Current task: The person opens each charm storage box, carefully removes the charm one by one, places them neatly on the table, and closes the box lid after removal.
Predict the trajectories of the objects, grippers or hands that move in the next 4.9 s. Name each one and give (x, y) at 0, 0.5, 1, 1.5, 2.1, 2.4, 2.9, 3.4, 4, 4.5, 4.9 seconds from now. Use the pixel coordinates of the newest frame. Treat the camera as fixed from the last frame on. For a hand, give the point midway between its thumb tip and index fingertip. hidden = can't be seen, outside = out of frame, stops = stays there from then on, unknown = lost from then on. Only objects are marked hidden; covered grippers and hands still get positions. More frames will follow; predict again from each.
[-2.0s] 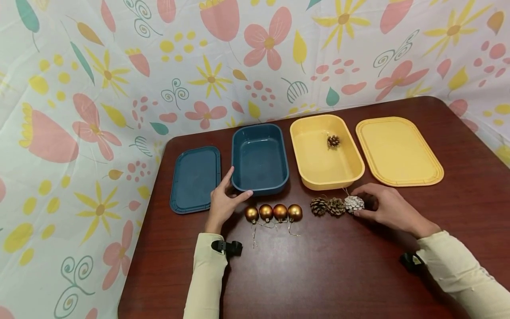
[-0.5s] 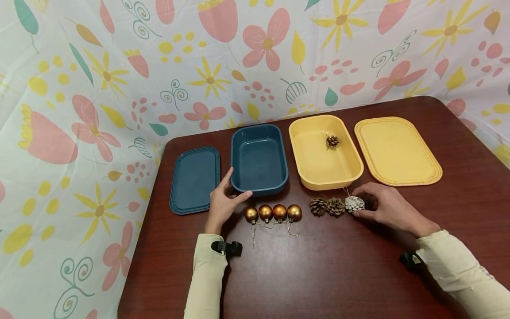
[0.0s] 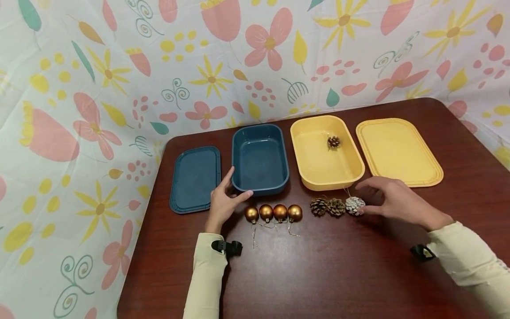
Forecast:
right hand: (365, 201) (359, 163) (341, 138) (332, 137) (335, 140) (337, 141) (338, 141) (333, 143) (330, 144) (332, 141) (335, 142)

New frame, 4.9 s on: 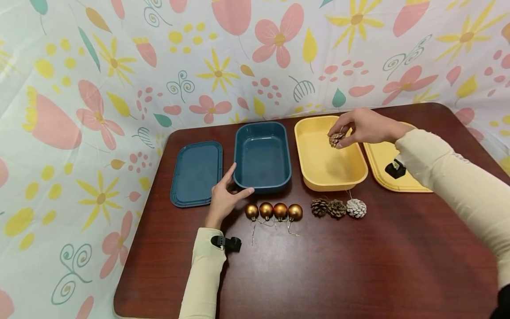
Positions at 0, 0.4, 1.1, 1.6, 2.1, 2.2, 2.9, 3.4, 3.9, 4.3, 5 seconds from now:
brown pine cone charm: (336, 139) (346, 141) (354, 145) (370, 160) (378, 171) (379, 174) (381, 194) (379, 204) stops
right hand: (340, 143) (350, 144) (362, 141) (378, 156) (385, 172) (385, 176) (386, 196) (382, 206) stops

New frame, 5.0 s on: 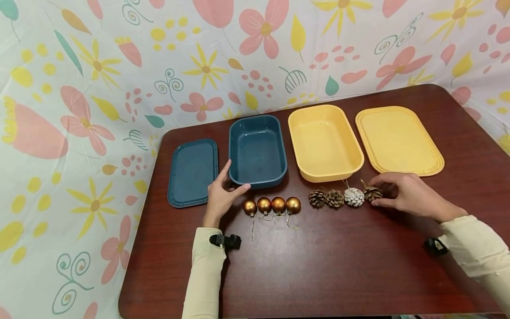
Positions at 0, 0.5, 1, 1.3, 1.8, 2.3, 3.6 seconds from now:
left hand: (247, 172) (247, 172) (247, 172) (247, 172) (248, 172) (246, 173) (202, 168)
right hand: (379, 196) (379, 197) (379, 197) (379, 196) (381, 197) (382, 185) (294, 150)

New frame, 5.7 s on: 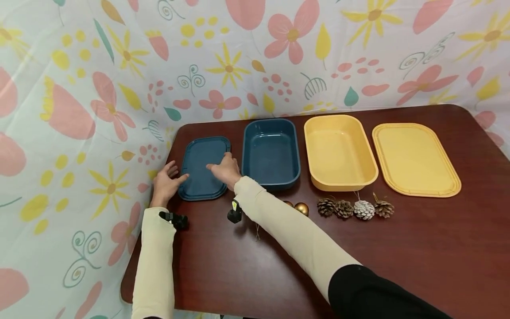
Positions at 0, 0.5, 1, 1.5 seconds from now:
dark blue box lid: (205, 167) (205, 168) (200, 163) (201, 150)
left hand: (189, 167) (190, 168) (183, 160) (180, 150)
right hand: (225, 157) (224, 157) (220, 153) (227, 134)

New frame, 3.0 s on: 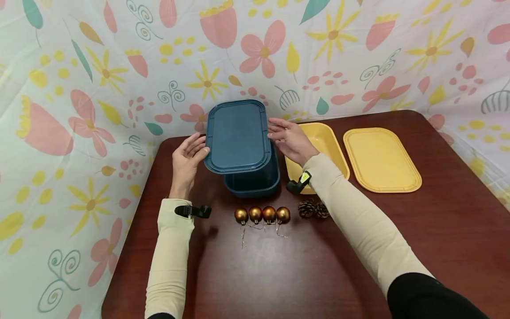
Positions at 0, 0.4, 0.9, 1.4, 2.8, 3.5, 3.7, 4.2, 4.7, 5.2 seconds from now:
dark blue box lid: (237, 136) (245, 139) (248, 136) (243, 127) (245, 150) (250, 154) (250, 154) (250, 158) stops
left hand: (211, 140) (221, 143) (225, 146) (220, 140) (201, 142) (214, 145) (215, 144) (218, 146) (228, 149) unknown
right hand: (277, 126) (283, 128) (286, 128) (284, 124) (278, 135) (282, 141) (283, 142) (282, 147) (276, 157) (275, 156)

